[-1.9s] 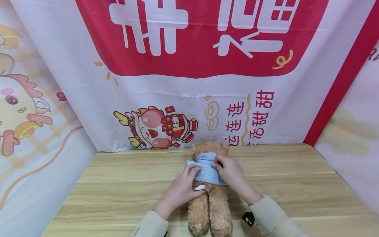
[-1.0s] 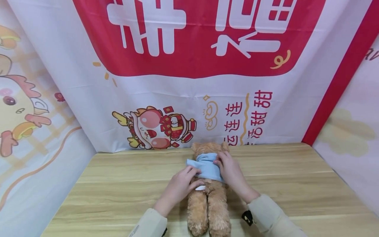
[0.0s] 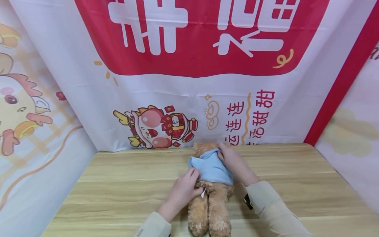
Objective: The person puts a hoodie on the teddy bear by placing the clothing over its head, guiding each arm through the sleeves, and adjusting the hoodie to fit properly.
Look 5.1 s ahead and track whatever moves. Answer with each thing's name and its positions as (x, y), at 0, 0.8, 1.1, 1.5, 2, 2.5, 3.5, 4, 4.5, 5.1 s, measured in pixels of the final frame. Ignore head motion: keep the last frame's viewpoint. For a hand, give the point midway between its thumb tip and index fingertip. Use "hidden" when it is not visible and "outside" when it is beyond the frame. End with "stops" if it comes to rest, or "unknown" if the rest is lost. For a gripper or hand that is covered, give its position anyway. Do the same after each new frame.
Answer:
tan teddy bear: (210, 186) (210, 185) (210, 185) (210, 185) (210, 185) (207, 184) (220, 186) (213, 185) (206, 181) (208, 179)
small light blue hoodie: (211, 168) (211, 167) (210, 166) (209, 166) (210, 165) (207, 162) (209, 163) (208, 160) (201, 160) (204, 161)
left hand: (199, 182) (201, 181) (201, 180) (201, 180) (203, 174) (200, 169) (204, 178) (199, 167) (195, 169) (192, 171)
right hand: (215, 151) (222, 167) (223, 181) (221, 180) (221, 178) (218, 173) (215, 168) (215, 167) (213, 172) (221, 166)

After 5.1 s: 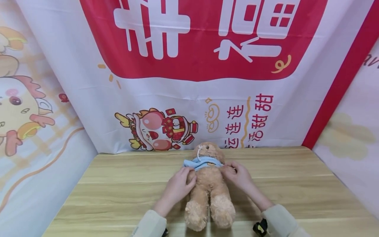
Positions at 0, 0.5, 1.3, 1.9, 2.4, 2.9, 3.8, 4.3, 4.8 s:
small light blue hoodie: (204, 163) (202, 164) (202, 167) (205, 168) stops
left hand: (193, 173) (189, 178) (188, 180) (190, 182) (193, 178) (208, 180) (210, 183) (210, 182) (213, 180)
right hand: (221, 168) (218, 172) (216, 175) (219, 172) (217, 175) (217, 180) (218, 173) stops

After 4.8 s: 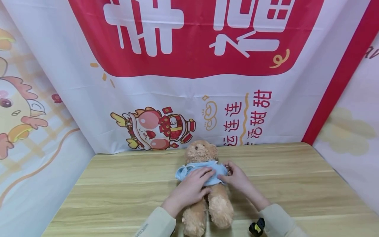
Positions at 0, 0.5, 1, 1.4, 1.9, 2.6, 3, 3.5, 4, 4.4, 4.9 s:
right hand: (217, 171) (217, 172) (224, 172) (223, 173) (220, 179) (225, 181) (230, 177) (226, 175) (225, 174) (224, 181) (230, 176)

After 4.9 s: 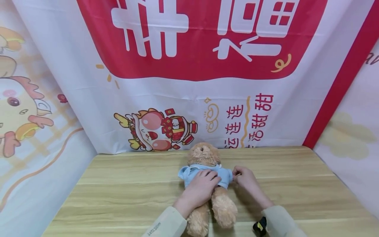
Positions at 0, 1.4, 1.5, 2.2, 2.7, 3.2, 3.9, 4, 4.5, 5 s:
left hand: (216, 181) (219, 173) (219, 172) (213, 174) (213, 174) (190, 164) (186, 175) (187, 176) (190, 180) (189, 174)
right hand: (231, 178) (224, 172) (225, 171) (227, 166) (226, 161) (201, 175) (201, 180) (199, 180) (200, 184) (204, 186)

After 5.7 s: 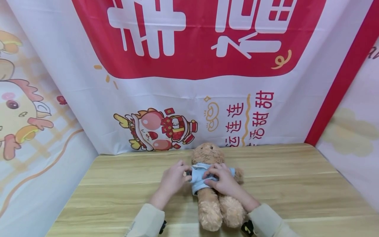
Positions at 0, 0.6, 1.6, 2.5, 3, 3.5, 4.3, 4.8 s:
left hand: (190, 174) (183, 170) (180, 169) (184, 168) (179, 168) (181, 168) (187, 170) (184, 169)
right hand: (201, 180) (201, 180) (199, 180) (195, 175) (200, 185) (202, 178) (223, 169) (224, 166)

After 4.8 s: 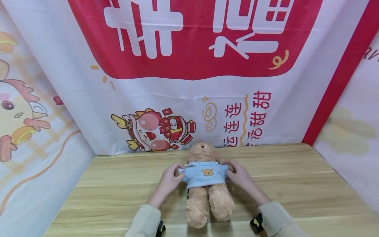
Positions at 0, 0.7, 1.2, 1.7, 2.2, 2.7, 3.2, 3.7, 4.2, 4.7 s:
left hand: (182, 170) (181, 171) (181, 175) (182, 172) (179, 171) (178, 174) (177, 174) (179, 171) (190, 178) (196, 180)
right hand: (222, 166) (223, 168) (223, 169) (223, 165) (229, 166) (225, 171) (229, 171) (224, 168) (217, 179) (212, 180)

